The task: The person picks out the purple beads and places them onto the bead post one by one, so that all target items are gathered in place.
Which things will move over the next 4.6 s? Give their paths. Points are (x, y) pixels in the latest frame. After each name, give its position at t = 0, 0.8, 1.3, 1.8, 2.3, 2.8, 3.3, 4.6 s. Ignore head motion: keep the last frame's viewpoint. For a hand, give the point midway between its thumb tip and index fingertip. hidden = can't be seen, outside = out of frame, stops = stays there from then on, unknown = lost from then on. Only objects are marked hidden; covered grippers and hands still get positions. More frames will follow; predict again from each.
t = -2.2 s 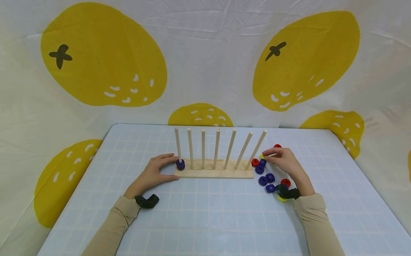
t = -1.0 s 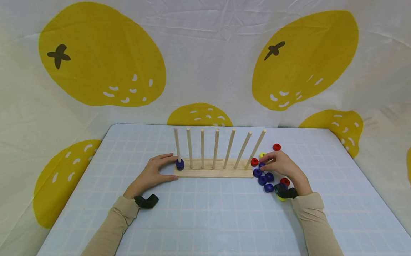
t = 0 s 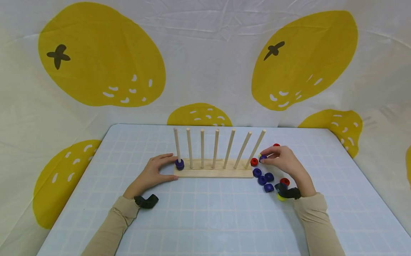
purple bead: (263, 159) (263, 147) (264, 143) (266, 140) (269, 136) (273, 132) (272, 123) (231, 111)
right hand: (262, 159) (263, 147) (265, 143) (267, 141) (271, 138) (277, 132) (276, 122) (233, 110)

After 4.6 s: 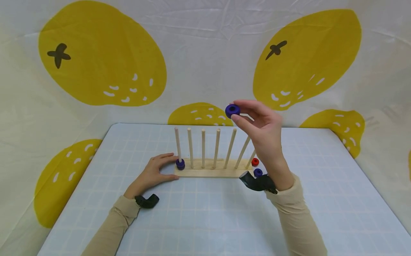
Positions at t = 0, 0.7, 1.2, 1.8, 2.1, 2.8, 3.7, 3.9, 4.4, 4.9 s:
purple bead: (232, 111) (207, 114) (193, 114) (182, 121) (178, 123) (177, 127) (180, 159) stops
right hand: (234, 111) (208, 114) (193, 116) (183, 123) (179, 126) (175, 127) (175, 130) (176, 128) (185, 119) (204, 123)

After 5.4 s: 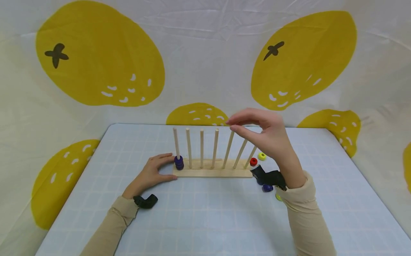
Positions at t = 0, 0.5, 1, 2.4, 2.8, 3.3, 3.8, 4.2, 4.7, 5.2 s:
purple bead: (270, 176) (270, 176) (270, 176) (268, 176) (268, 176) (269, 173) (269, 170) (268, 166) (267, 161) (267, 158)
right hand: (231, 128) (267, 132) (276, 145) (267, 177) (267, 177) (268, 174) (269, 171) (268, 168) (267, 163) (267, 160)

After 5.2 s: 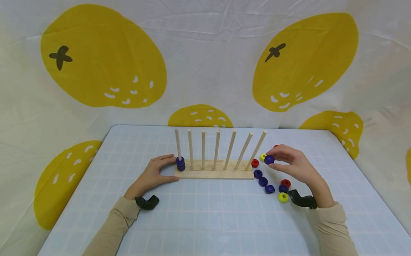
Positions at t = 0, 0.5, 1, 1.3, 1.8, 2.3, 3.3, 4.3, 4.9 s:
purple bead: (269, 159) (269, 159) (268, 159) (266, 159) (266, 152) (264, 146) (250, 130) (225, 118) (209, 111)
right hand: (269, 161) (269, 161) (269, 163) (269, 163) (269, 158) (266, 151) (252, 135) (225, 123) (207, 115)

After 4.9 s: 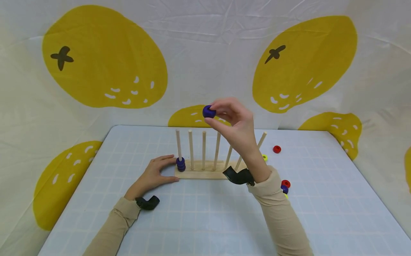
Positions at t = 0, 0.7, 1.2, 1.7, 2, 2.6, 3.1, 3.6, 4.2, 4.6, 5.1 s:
purple bead: (209, 112) (198, 108) (185, 115) (180, 122) (178, 126) (177, 130) (180, 157) stops
right hand: (209, 115) (194, 109) (183, 116) (180, 124) (178, 129) (176, 132) (176, 129) (191, 117) (222, 123) (246, 126) (278, 130)

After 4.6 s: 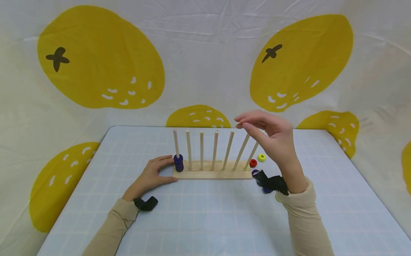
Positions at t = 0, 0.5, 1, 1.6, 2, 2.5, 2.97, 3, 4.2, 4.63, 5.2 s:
purple bead: (256, 172) (256, 172) (256, 172) (256, 172) (256, 172) (256, 174) (256, 174) (256, 174) (260, 168) (260, 165) (263, 161)
right hand: (243, 125) (275, 129) (290, 139) (270, 158) (259, 170) (254, 176) (254, 175) (254, 176) (258, 169) (259, 166) (260, 162)

